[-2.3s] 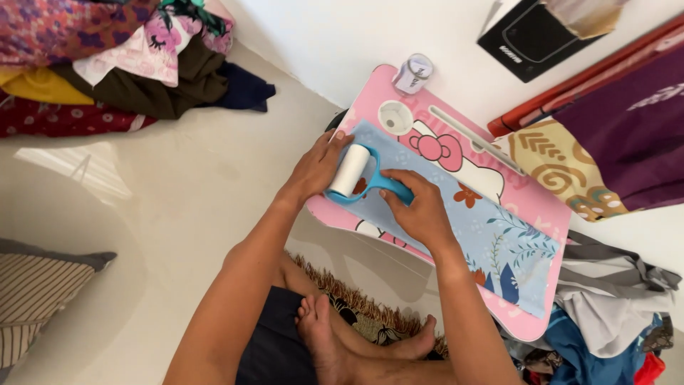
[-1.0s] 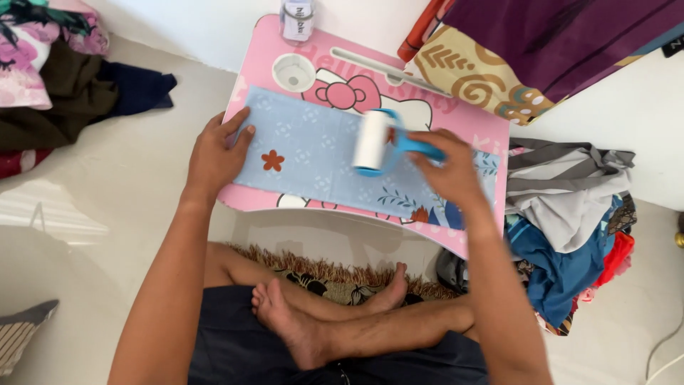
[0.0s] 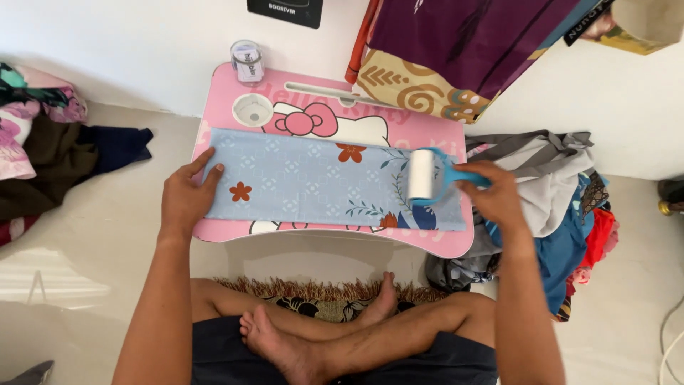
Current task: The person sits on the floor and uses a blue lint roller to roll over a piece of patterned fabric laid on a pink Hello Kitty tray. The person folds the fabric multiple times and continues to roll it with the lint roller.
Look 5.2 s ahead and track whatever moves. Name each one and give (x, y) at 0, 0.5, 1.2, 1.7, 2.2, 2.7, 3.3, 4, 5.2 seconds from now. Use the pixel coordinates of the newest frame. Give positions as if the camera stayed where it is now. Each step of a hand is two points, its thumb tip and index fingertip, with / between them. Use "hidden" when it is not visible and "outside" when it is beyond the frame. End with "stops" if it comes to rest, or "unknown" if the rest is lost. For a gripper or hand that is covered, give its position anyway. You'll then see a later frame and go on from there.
blue lint roller: (439, 176) (389, 190) (366, 194) (265, 175) (428, 172) (407, 184) (244, 148) (239, 180) (401, 174)
left hand: (221, 170)/(213, 153) (217, 173)/(210, 155) (192, 158)/(208, 158) (178, 159)/(209, 154) (187, 156)/(213, 152) (182, 154)/(213, 150) (170, 145)/(180, 141) (155, 147)/(179, 138) (209, 177)/(211, 155)
right hand: (457, 184)/(454, 169) (409, 199)/(404, 185) (385, 204)/(378, 189) (281, 173)/(266, 161) (447, 175)/(441, 161) (426, 193)/(422, 177) (261, 152)/(252, 140) (258, 187)/(248, 171) (421, 178)/(415, 165)

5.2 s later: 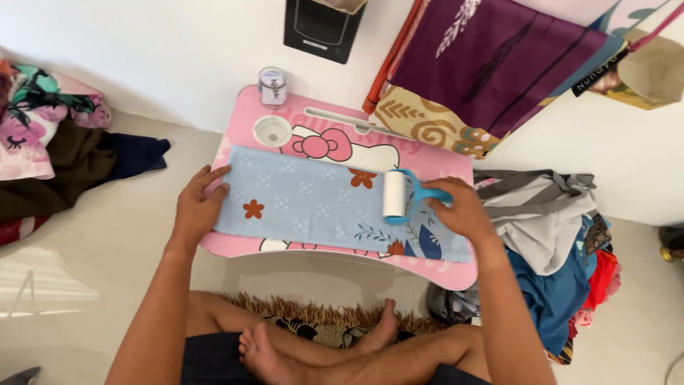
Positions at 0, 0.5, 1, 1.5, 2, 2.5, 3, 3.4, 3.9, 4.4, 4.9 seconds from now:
blue lint roller: (408, 196) (431, 207) (454, 237) (525, 254) (460, 202) (566, 204) outside outside (674, 128) stops
light blue floral fabric: (340, 205) (340, 205) (340, 205) (340, 205) (340, 205) (340, 205) (340, 205) (340, 205) (350, 215) (351, 210) (358, 204)
left hand: (225, 189)/(229, 168) (229, 191)/(232, 172) (235, 192)/(239, 172) (235, 193)/(238, 175) (233, 190)/(236, 173) (222, 190)/(222, 172) (219, 166)/(215, 146) (228, 180)/(224, 160) (265, 172)/(271, 156) (257, 166)/(254, 158) (252, 157)/(257, 144)
right hand: (428, 201)/(423, 188) (441, 215)/(437, 200) (455, 234)/(448, 224) (518, 259)/(516, 239) (452, 207)/(449, 190) (530, 227)/(541, 208) (671, 118)/outside (654, 110)/outside (448, 206)/(447, 184) (449, 201)/(450, 194) (466, 195)/(463, 189)

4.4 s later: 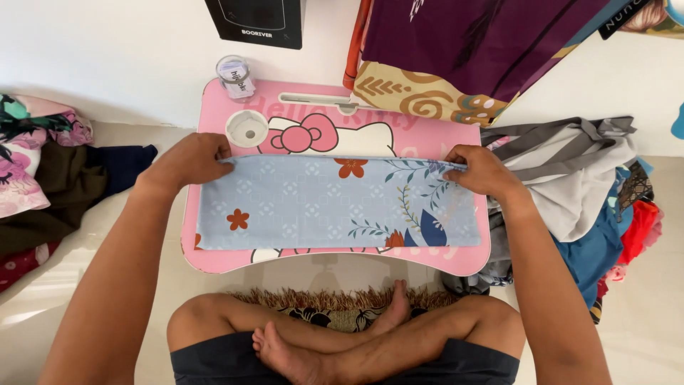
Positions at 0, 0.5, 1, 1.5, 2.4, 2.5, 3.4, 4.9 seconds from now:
light blue floral fabric: (338, 202) (339, 200) (344, 189) (337, 196) (329, 198) (332, 198) (314, 189) (334, 196)
left hand: (226, 169)/(223, 160) (211, 165)/(217, 148) (211, 219)/(222, 210) (210, 242)/(210, 236) (197, 235)/(189, 209) (197, 234)/(187, 207) (201, 151)/(204, 143) (261, 229)/(243, 187)
right hand: (449, 176)/(450, 167) (466, 170)/(462, 163) (483, 214)/(478, 211) (469, 227)/(462, 221) (460, 222)/(459, 209) (399, 222)/(396, 210) (220, 203)/(208, 184) (416, 206)/(434, 175)

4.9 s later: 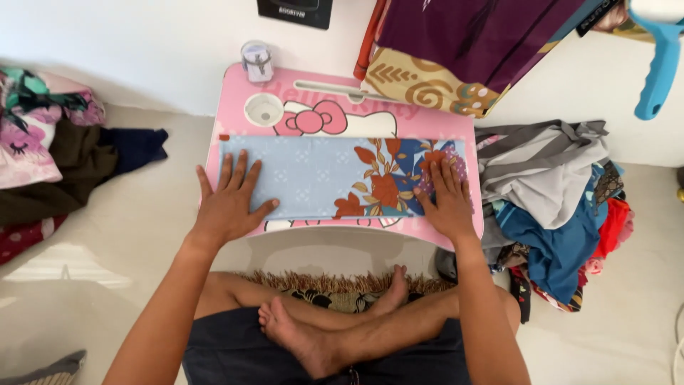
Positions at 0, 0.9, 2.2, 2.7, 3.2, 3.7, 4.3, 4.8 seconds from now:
light blue floral fabric: (342, 178) (335, 197) (340, 217) (333, 182) (342, 179) (346, 177) (378, 162) (399, 177)
left hand: (273, 203)/(257, 165) (276, 255)/(258, 197) (183, 204)/(185, 195) (227, 146)/(221, 145) (221, 190)/(197, 166) (303, 148)/(278, 127) (404, 208)/(399, 183) (341, 213)/(351, 179)
right hand: (415, 191)/(432, 165) (424, 253)/(439, 206) (486, 225)/(483, 216) (441, 164)/(439, 153) (339, 140)/(337, 123) (334, 109)/(312, 110) (424, 155)/(423, 129) (454, 169)/(458, 145)

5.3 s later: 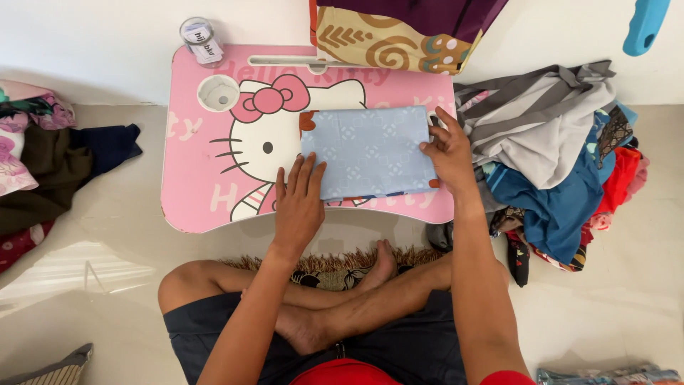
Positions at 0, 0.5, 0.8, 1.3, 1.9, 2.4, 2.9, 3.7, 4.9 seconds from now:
blue lint roller: (645, 24) (645, 24) (645, 24) (645, 24) (645, 24) (645, 24) (645, 24) (645, 24) outside
light blue floral fabric: (369, 153) (366, 155) (374, 162) (379, 163) (377, 163) (380, 163) (367, 161) (349, 151) (351, 140)
left hand: (311, 191)/(323, 163) (316, 195)/(324, 171) (346, 217)/(341, 188) (315, 151)/(315, 109) (314, 147)/(319, 114) (338, 165)/(332, 137) (352, 176)/(328, 132) (346, 235)/(329, 205) (354, 247)/(359, 214)
right hand: (423, 148)/(438, 109) (418, 153)/(435, 118) (353, 157)/(370, 130) (353, 158)/(371, 130) (351, 158)/(369, 130) (344, 155)/(350, 125) (382, 131)/(404, 105) (376, 200)/(385, 172) outside

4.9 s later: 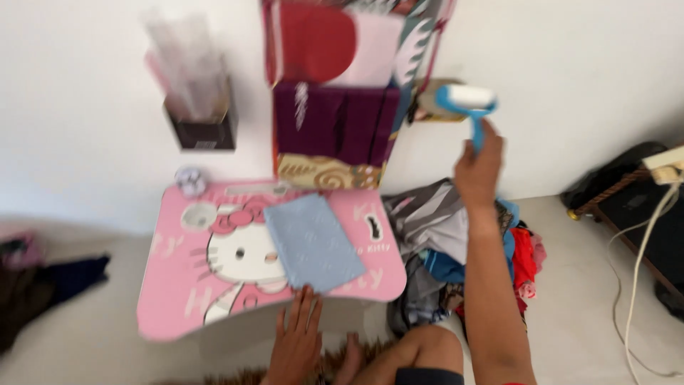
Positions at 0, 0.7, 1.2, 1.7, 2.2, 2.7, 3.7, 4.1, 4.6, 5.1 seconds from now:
blue lint roller: (470, 109) (258, 276) (232, 215) (271, 257) (280, 217) (304, 249) (316, 219) (335, 278) (278, 223) (279, 260)
left hand: (317, 335)/(317, 298) (306, 321)/(308, 293) (306, 328)/(301, 290) (321, 324)/(305, 284) (323, 324)/(305, 283) (325, 322)/(304, 288) (336, 326)/(327, 282) (327, 310)/(318, 284) (292, 289)/(279, 274) (292, 292)/(268, 261)
right hand: (469, 145)/(482, 119) (307, 292)/(299, 271) (280, 230)/(273, 213) (331, 283)/(328, 259) (315, 239)/(308, 219) (344, 277)/(341, 255) (338, 242)/(336, 224) (374, 301)/(368, 279) (308, 243)/(306, 224) (317, 285)/(320, 260)

